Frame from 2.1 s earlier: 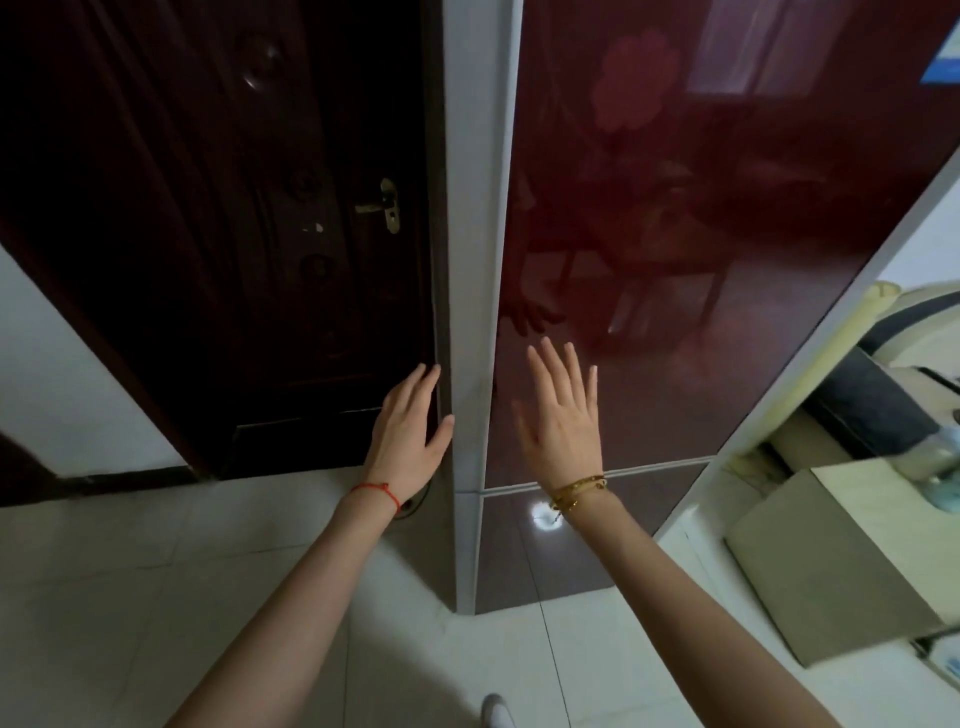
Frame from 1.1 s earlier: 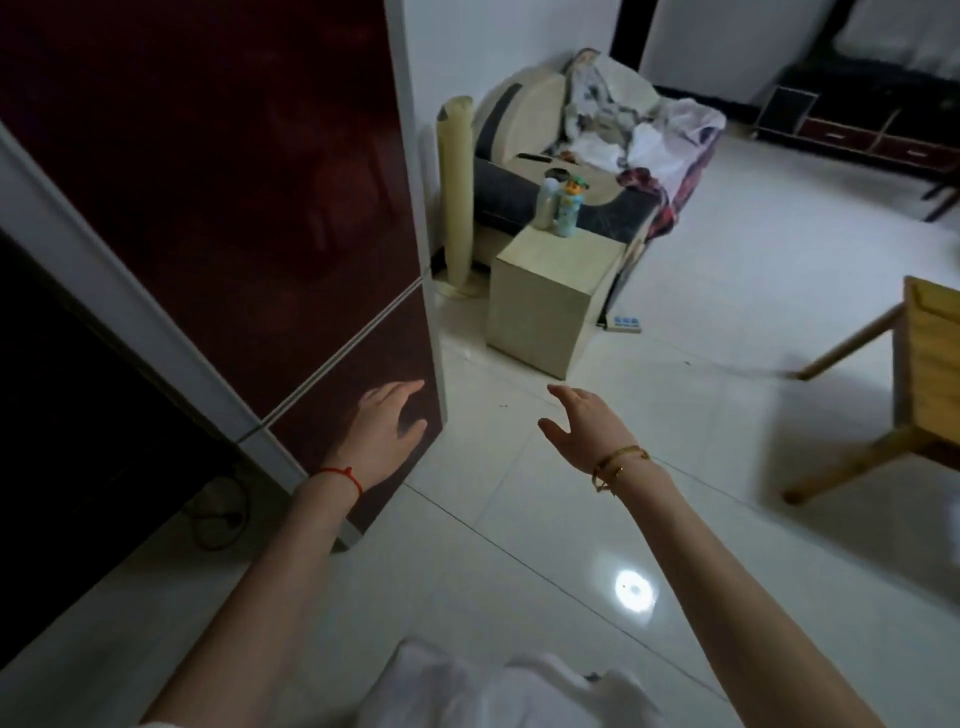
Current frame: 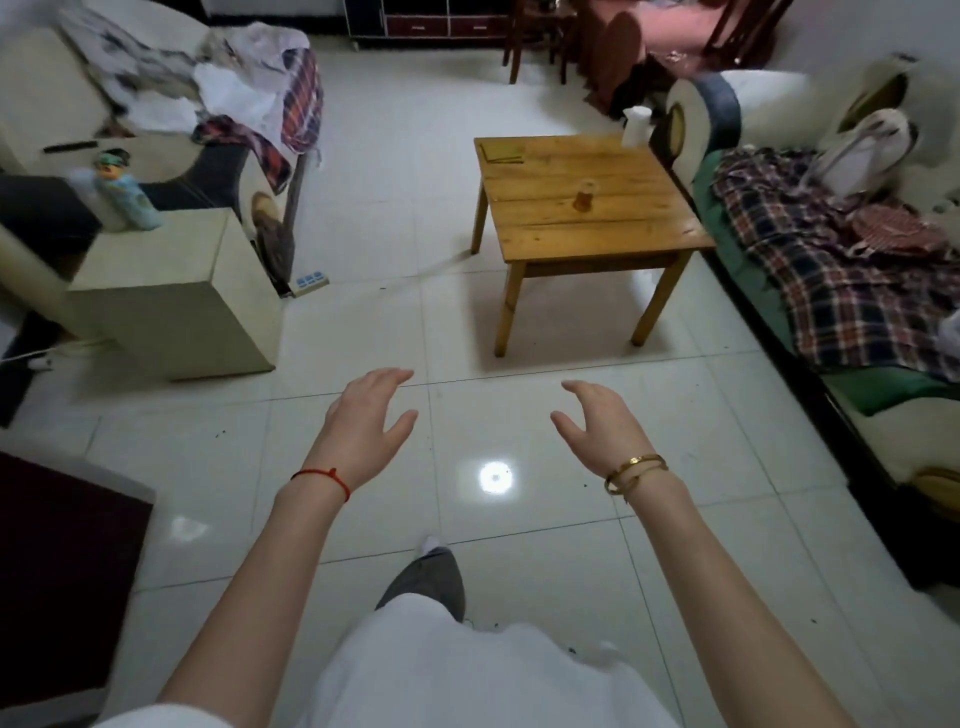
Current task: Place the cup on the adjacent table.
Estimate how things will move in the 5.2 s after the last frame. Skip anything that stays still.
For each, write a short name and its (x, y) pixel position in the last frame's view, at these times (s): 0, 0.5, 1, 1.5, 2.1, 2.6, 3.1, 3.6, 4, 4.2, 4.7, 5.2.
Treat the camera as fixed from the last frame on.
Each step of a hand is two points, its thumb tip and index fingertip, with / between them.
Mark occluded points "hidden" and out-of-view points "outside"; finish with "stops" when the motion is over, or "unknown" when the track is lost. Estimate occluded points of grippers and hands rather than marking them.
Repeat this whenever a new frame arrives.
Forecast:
clear plastic cup of tea: (585, 195) (585, 195) (585, 195) (585, 195) (585, 195) (585, 195) (585, 195) (585, 195) (581, 194) (580, 198) (581, 184) (597, 138)
left hand: (410, 410)/(406, 372) (580, 300)/(579, 271) (651, 220)/(650, 197) (669, 164)/(661, 147) (653, 127)/(641, 113) (612, 109)/(601, 96) (586, 142)/(575, 133) (584, 193)/(563, 182) (586, 200)/(573, 188) (589, 193)/(576, 185) (591, 178)/(581, 169) (610, 133)/(597, 124)
right hand: (554, 410)/(565, 379) (687, 324)/(698, 306) (737, 238)/(746, 226) (734, 171)/(735, 162) (703, 128)/(698, 122) (660, 111)/(658, 106) (640, 138)/(634, 142) (604, 189)/(597, 195) (594, 202)/(586, 205) (593, 201)/(585, 204) (593, 191)/(585, 195) (610, 149)/(604, 150)

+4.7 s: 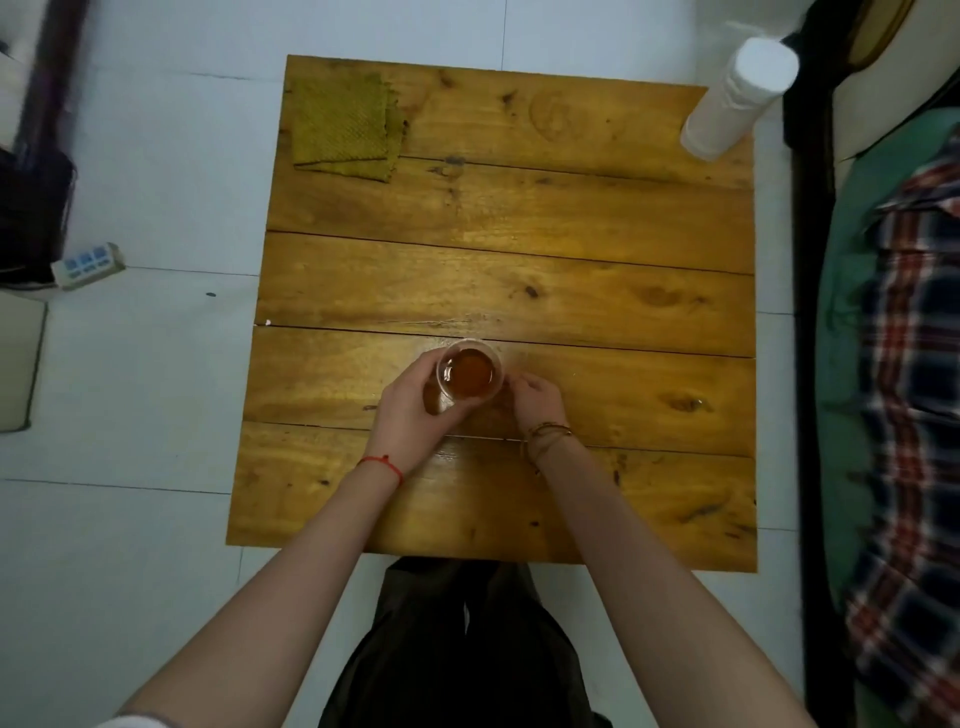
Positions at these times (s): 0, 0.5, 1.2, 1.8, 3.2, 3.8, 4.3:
clear plastic cup of tea: (470, 372) (448, 407) (75, 672) outside outside outside outside
left hand: (478, 401)/(464, 352) (464, 471)/(440, 385) outside outside unknown
right hand: (507, 380)/(487, 382) (506, 427)/(479, 435) (252, 649)/(237, 638) outside outside outside outside

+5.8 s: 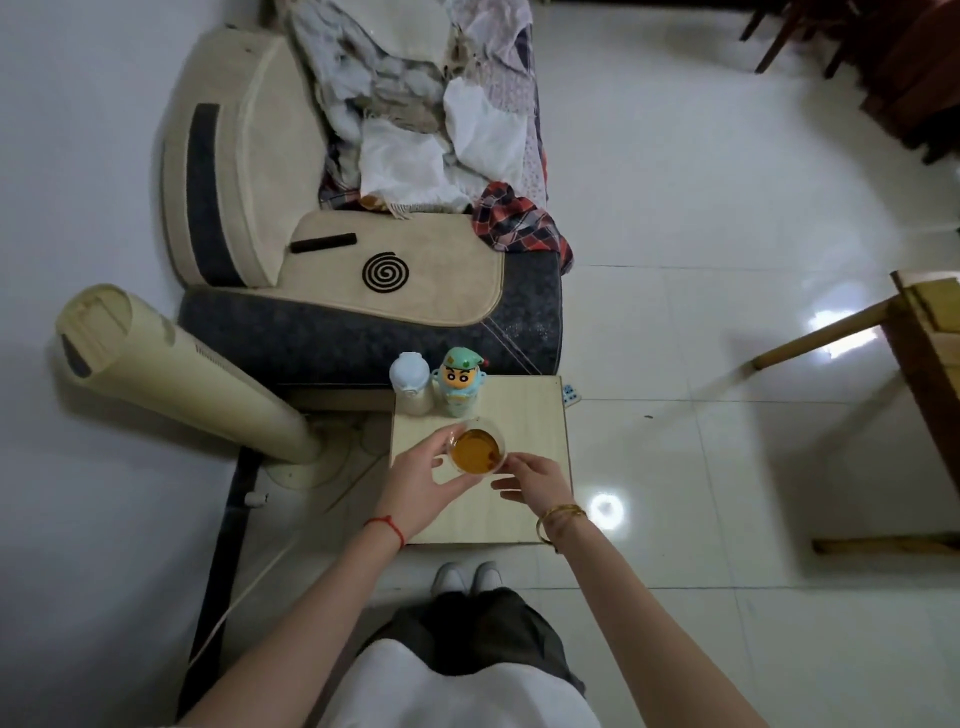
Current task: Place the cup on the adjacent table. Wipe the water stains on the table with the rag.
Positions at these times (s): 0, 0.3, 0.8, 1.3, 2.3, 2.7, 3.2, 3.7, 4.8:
left hand: (484, 475)/(470, 422) (486, 465)/(473, 420) (484, 469)/(473, 434) (482, 480)/(472, 446) (454, 468)/(455, 428) (487, 467)/(495, 420) (645, 518)/(665, 474) outside outside
right hand: (512, 460)/(493, 463) (512, 452)/(496, 453) (501, 460)/(490, 462) (497, 474)/(484, 473) (528, 472)/(543, 434) (588, 491)/(610, 450) (770, 594)/(801, 560) outside outside

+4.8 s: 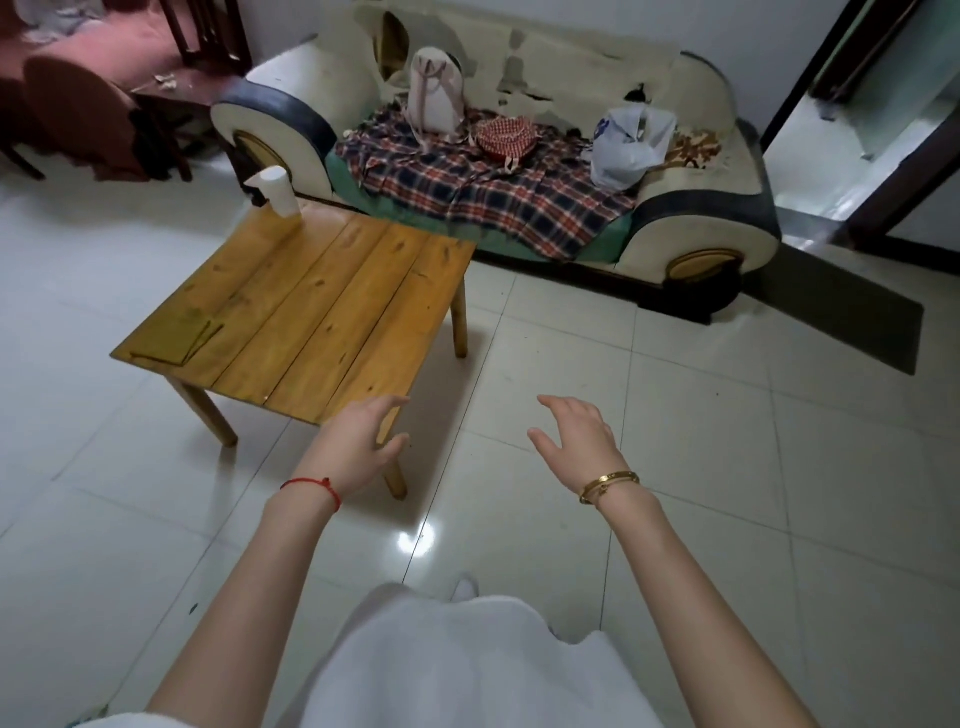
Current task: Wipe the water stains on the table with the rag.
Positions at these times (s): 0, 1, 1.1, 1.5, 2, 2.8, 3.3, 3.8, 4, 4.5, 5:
yellow-green rag: (174, 335) (174, 335) (174, 335) (174, 335) (174, 335) (174, 335) (174, 335) (172, 330) (172, 327) (207, 325) (239, 308)
left hand: (406, 435)/(407, 397) (446, 266)/(422, 253) (446, 265)/(421, 253) (409, 269)/(381, 262) (305, 247)/(280, 244) (220, 309)/(205, 318) (182, 351)/(172, 361) (177, 354)/(173, 363) (177, 347)/(178, 354) (205, 329)/(200, 324) (234, 312)/(232, 315)
right hand: (533, 425)/(542, 394) (498, 218)/(484, 205) (490, 217)/(475, 205) (448, 228)/(431, 221) (351, 195)/(338, 193) (254, 259)/(258, 265) (213, 310)/(222, 308) (203, 317)/(209, 301) (195, 318)/(203, 307) (219, 316)/(238, 322) (231, 291)/(253, 309)

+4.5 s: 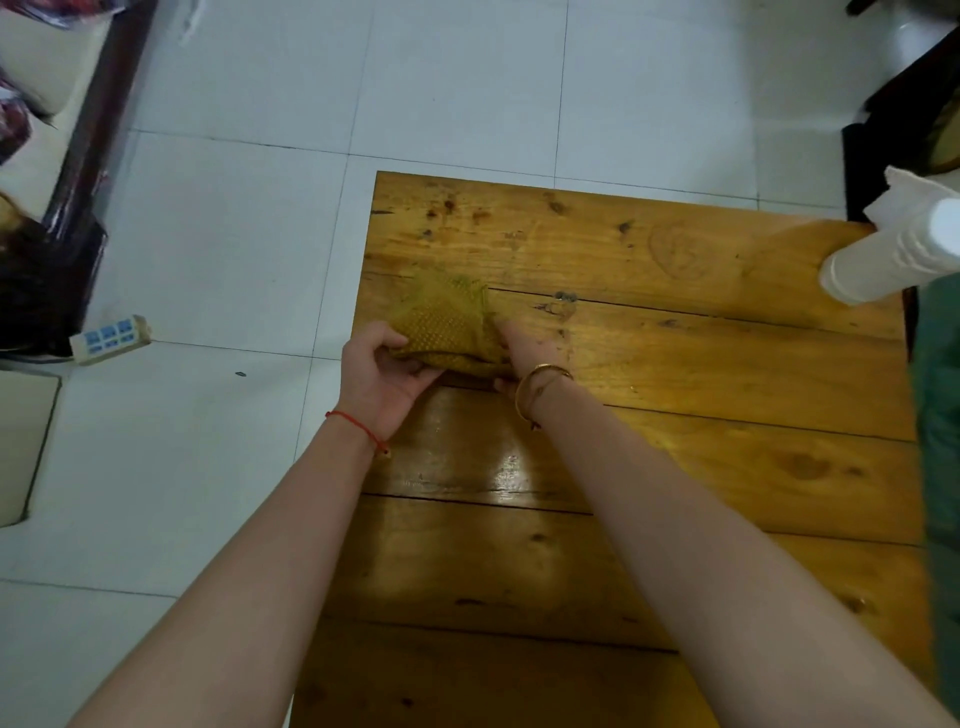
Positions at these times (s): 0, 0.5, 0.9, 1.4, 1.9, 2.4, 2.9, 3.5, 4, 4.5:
yellow-green rag: (446, 323) (491, 381) (573, 473) (777, 567) (886, 673) outside (734, 708) (744, 636) (742, 619) (703, 591)
left hand: (412, 344)/(414, 334) (448, 408)/(443, 404) (532, 501)/(549, 472) (570, 604)/(579, 540) (613, 705)/(605, 635) (606, 701)/(601, 638) (597, 635)/(595, 581) (576, 588)/(568, 537) stops
right hand: (489, 320)/(497, 351) (526, 346)/(531, 373) (621, 467)/(596, 469) (816, 597)/(781, 557) (913, 709)/(905, 657) outside/(722, 725) (686, 721)/(699, 662) (710, 643)/(727, 590) (704, 626)/(718, 574) (672, 607)/(687, 556)

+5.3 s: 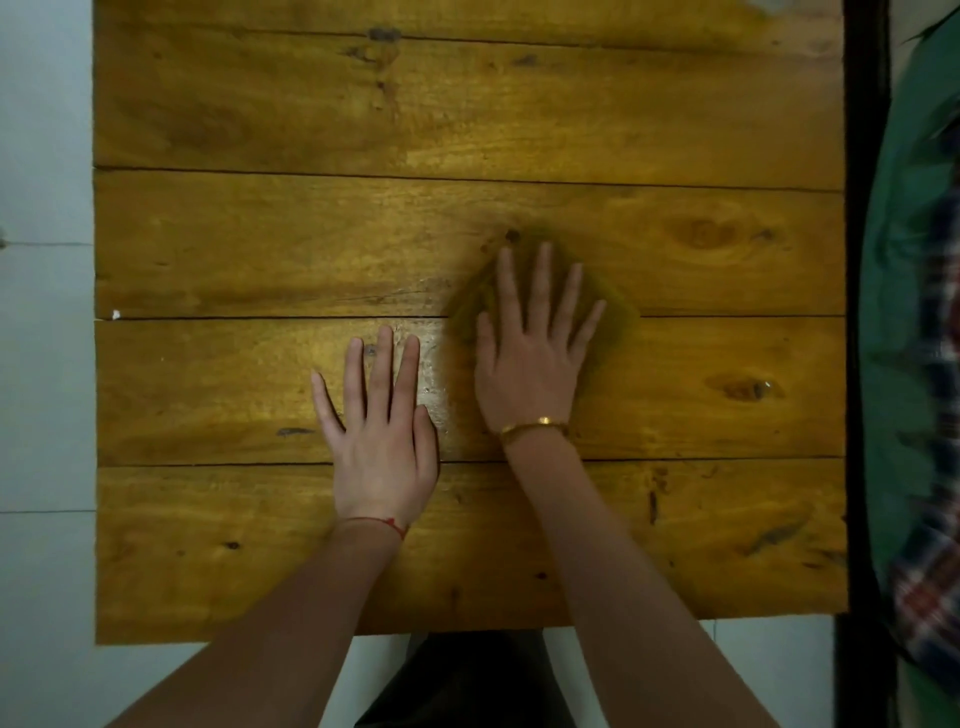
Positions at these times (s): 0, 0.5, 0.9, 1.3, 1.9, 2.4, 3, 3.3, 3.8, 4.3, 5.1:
yellow-green rag: (540, 312) (545, 231) (558, 204) (516, 222) (567, 243) (555, 353) (566, 463) (502, 494) (541, 444) (491, 348) (486, 254)
left hand: (417, 406)/(403, 340) (351, 307)/(344, 244) (350, 297)/(344, 235) (351, 299)/(342, 236) (348, 299)/(341, 237) (360, 304)/(347, 246) (389, 452)/(383, 389) (381, 489)/(373, 425) (374, 472)/(365, 410) (355, 357)/(344, 294) (366, 294)/(360, 228)
right hand: (489, 314)/(517, 257) (495, 228)/(522, 171) (524, 201)/(553, 146) (484, 243)/(497, 180) (532, 256)/(559, 199) (520, 372)/(532, 309) (536, 475)/(543, 412) (462, 506)/(475, 443) (505, 451)/(527, 391) (450, 359)/(467, 296) (448, 277)/(451, 214)

